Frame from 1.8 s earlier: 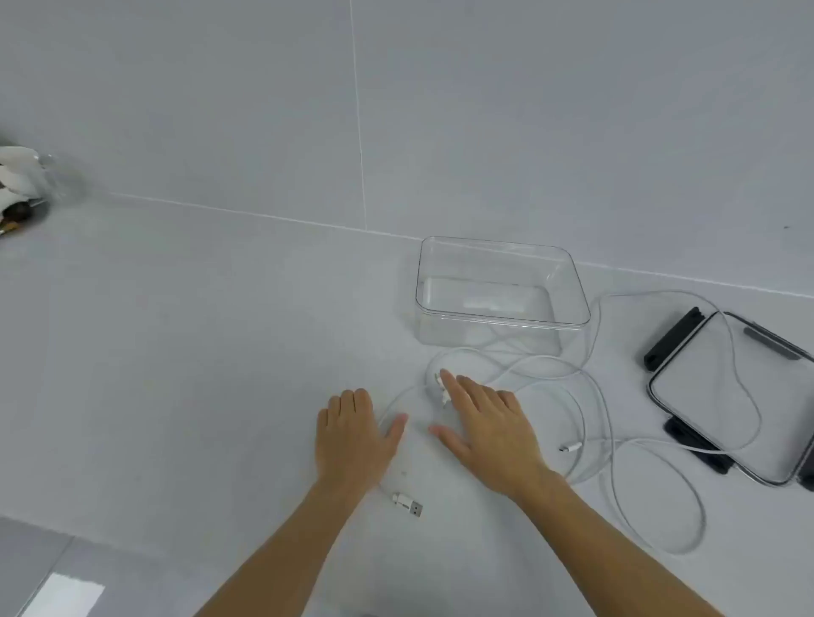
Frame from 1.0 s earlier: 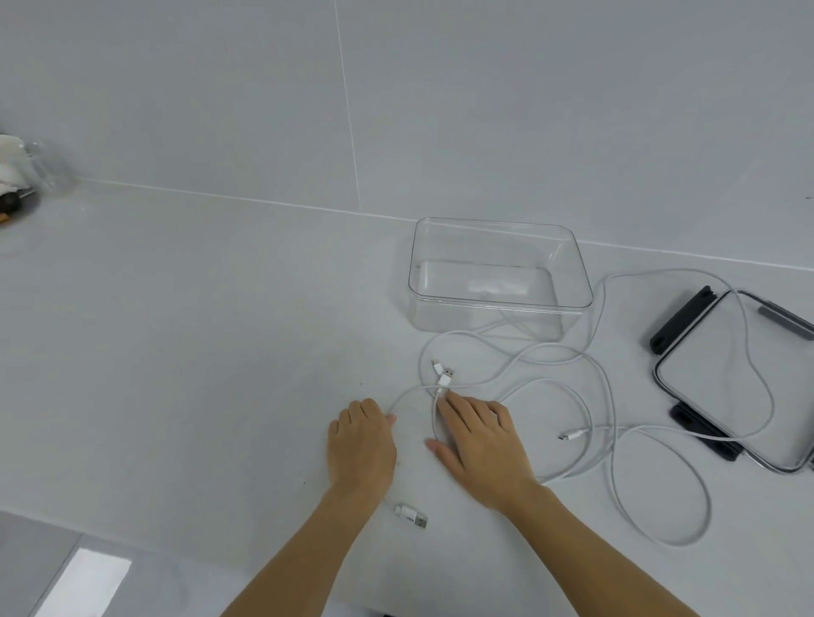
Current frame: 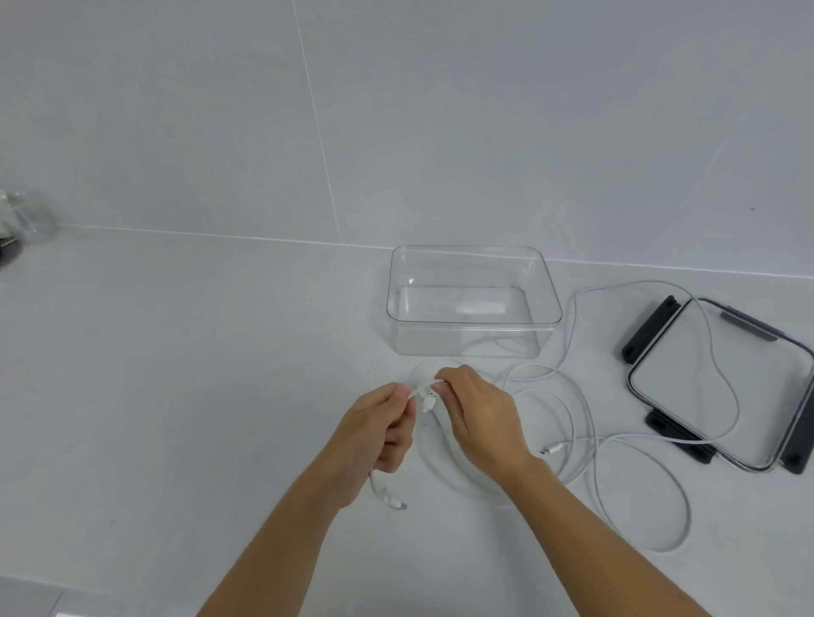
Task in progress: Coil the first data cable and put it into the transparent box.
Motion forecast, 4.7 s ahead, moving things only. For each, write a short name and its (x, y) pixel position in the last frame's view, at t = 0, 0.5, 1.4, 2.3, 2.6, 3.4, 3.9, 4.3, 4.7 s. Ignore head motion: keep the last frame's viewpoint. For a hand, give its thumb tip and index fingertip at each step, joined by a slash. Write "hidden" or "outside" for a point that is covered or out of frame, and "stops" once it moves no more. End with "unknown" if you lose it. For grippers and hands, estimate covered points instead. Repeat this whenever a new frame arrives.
white USB data cable: (509, 426) (492, 372) (477, 341) (520, 308) (513, 283) (437, 254) (409, 316) (444, 340) (467, 322)
left hand: (406, 388)/(399, 418) (408, 339)/(389, 378) (401, 227)/(428, 251) (488, 316)/(508, 337) (488, 284)/(498, 320) (382, 196)/(383, 211) (376, 233)/(388, 249) (459, 273)/(478, 305) (459, 271)/(481, 307)
right hand: (441, 373)/(439, 377) (500, 313)/(504, 303) (524, 337)/(525, 345) (514, 282)/(535, 285) (591, 216)/(589, 227) (557, 335)/(539, 303) (489, 352)/(476, 361) (463, 315)/(455, 324) (487, 268)/(496, 276)

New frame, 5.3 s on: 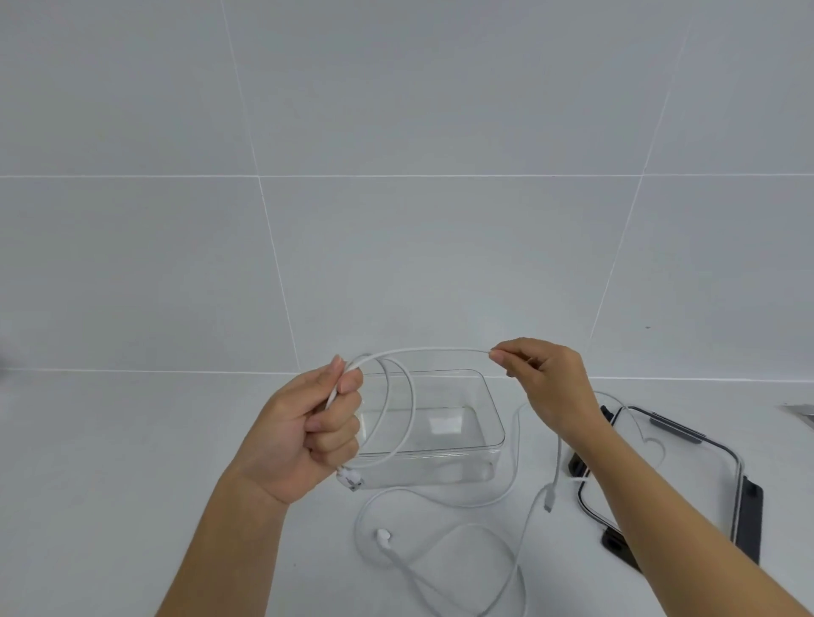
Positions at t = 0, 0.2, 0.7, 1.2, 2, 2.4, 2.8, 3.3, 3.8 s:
white USB data cable: (394, 401) (398, 401) (363, 411) (380, 418) (406, 486) (415, 473) (411, 470) (411, 465) (417, 471)
left hand: (349, 364)/(342, 392) (348, 366)/(341, 399) (320, 353)/(334, 378) (357, 369)/(352, 395) (420, 443)/(441, 470) (401, 413)/(406, 450) (397, 408)/(387, 453) (397, 407)/(386, 444) (399, 412)/(392, 449)
right hand: (493, 353)/(485, 358) (514, 353)/(503, 344) (482, 439)/(437, 431) (517, 426)/(481, 399) (393, 442)/(388, 450) (410, 418)/(414, 426) (428, 449)/(423, 447) (442, 423)/(446, 444) (455, 463)/(462, 466)

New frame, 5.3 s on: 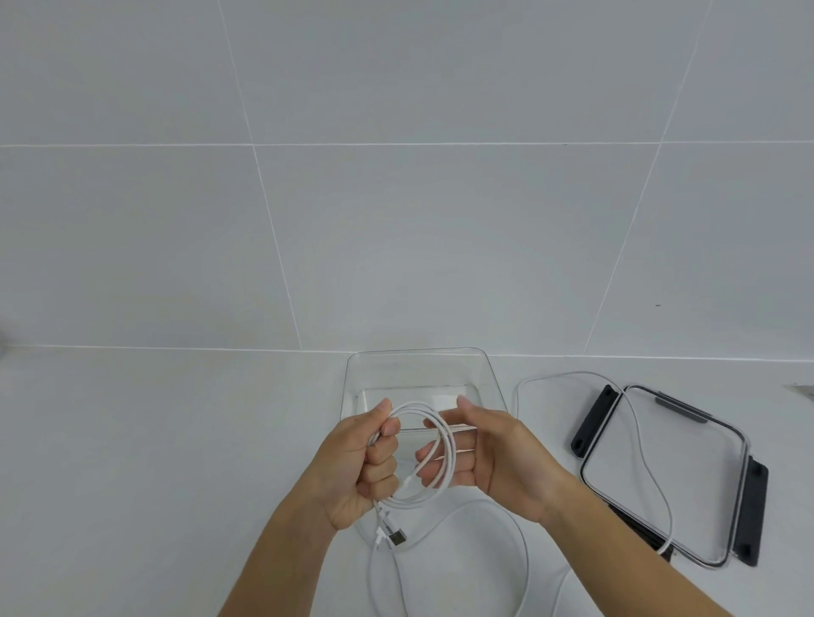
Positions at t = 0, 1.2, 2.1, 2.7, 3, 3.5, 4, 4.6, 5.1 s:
white USB data cable: (417, 454) (407, 439) (420, 449) (419, 444) (418, 442) (417, 447) (437, 425) (440, 424) (430, 435)
left hand: (390, 399)/(386, 435) (375, 395)/(380, 419) (391, 432)/(405, 453) (369, 442)/(394, 439) (400, 435)/(398, 421) (392, 442)/(388, 440) (407, 444)/(420, 438) (420, 432)/(433, 444) (417, 443)/(420, 440)
right hand: (438, 415)/(418, 428) (447, 413)/(434, 419) (450, 430)/(444, 429) (447, 428)/(438, 426) (446, 429)/(439, 428) (446, 433)/(436, 432) (468, 416)/(461, 417) (471, 422)/(463, 417) (463, 434)/(456, 415)

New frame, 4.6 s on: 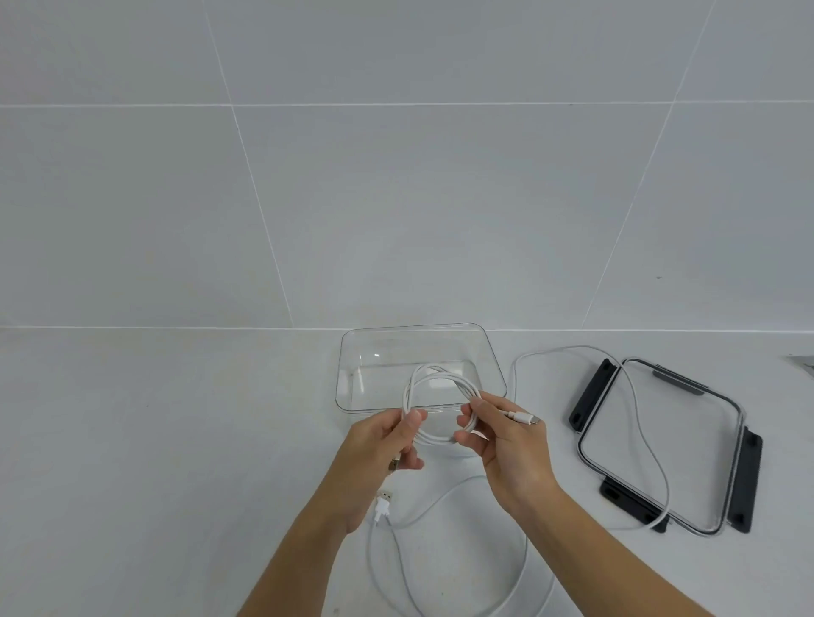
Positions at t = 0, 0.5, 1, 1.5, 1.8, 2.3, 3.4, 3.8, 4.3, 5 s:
white USB data cable: (440, 403) (429, 414) (432, 412) (439, 416) (439, 415) (443, 410) (443, 364) (443, 373) (445, 376) (456, 372)
left hand: (419, 412)/(432, 423) (416, 423)/(418, 419) (410, 426)/(415, 442) (414, 413)/(422, 404) (407, 407)/(424, 419) (405, 407)/(420, 425) (426, 375)/(425, 382) (430, 379)/(427, 387) (440, 381)/(432, 387) (447, 383)/(438, 384)
right hand: (471, 401)/(463, 396) (463, 413)/(456, 394) (464, 428)/(455, 413) (460, 441)/(456, 422) (456, 435)/(455, 425) (462, 427)/(462, 418) (474, 358)/(468, 350) (471, 366)/(467, 358) (469, 371)/(467, 355) (465, 343)/(463, 345)

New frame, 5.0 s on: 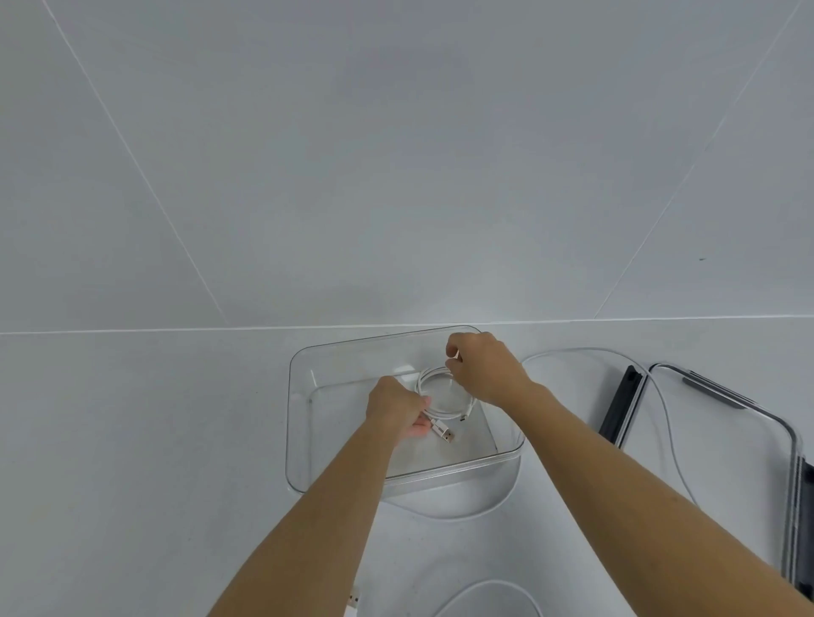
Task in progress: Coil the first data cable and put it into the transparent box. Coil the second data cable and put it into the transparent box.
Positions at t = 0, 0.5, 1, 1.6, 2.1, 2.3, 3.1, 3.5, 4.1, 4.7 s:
white USB data cable: (443, 394) (439, 397) (446, 394) (449, 431) stops
white USB data cable: (506, 499) (506, 499) (506, 499) (506, 499) (506, 499) (506, 499) (475, 540) (476, 552) (498, 522) (451, 458)
left hand: (430, 403)/(420, 405) (433, 408)/(419, 401) (426, 388)/(414, 394) (389, 413)/(386, 405) (345, 562)/(323, 556) (352, 609)/(313, 612) (315, 591)/(310, 577) (311, 566)/(315, 571) (341, 562)/outside (207, 595)/outside
right hand: (454, 357)/(452, 356) (461, 384)/(452, 377) (471, 348)/(467, 355) (505, 411)/(500, 412) (443, 529)/(440, 533) (411, 574)/(409, 573) outside outside outside (479, 486)/(479, 491)

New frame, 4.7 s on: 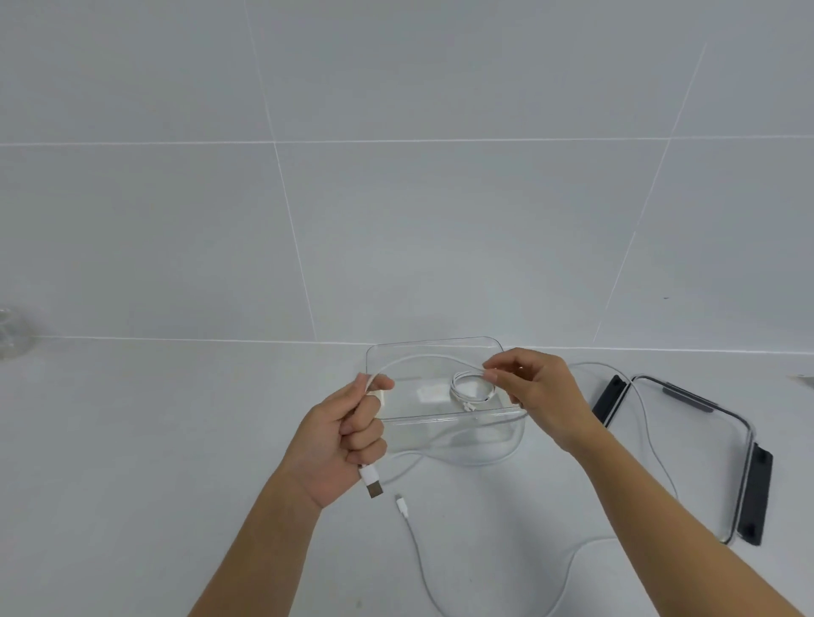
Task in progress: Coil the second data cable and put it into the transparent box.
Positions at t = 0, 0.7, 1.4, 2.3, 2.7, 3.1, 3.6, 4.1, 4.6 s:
white USB data cable: (477, 439) (443, 375) (407, 430) (398, 363) (404, 367) (363, 382) (352, 473) (377, 469) (399, 413)
left hand: (366, 377)/(390, 388) (334, 341)/(357, 337) (387, 392)/(403, 411) (336, 354)/(357, 363) (335, 346)/(360, 364) (296, 332)/(305, 359) (353, 370)/(359, 399) (385, 407)/(386, 433) (388, 386)/(391, 417)
right hand: (485, 373)/(484, 373) (471, 362)/(480, 372) (369, 425)/(383, 414) (465, 334)/(469, 342) (491, 324)/(491, 346) (475, 424)/(464, 432) (393, 494)/(380, 489) (415, 426)/(403, 428) (448, 343)/(446, 348)

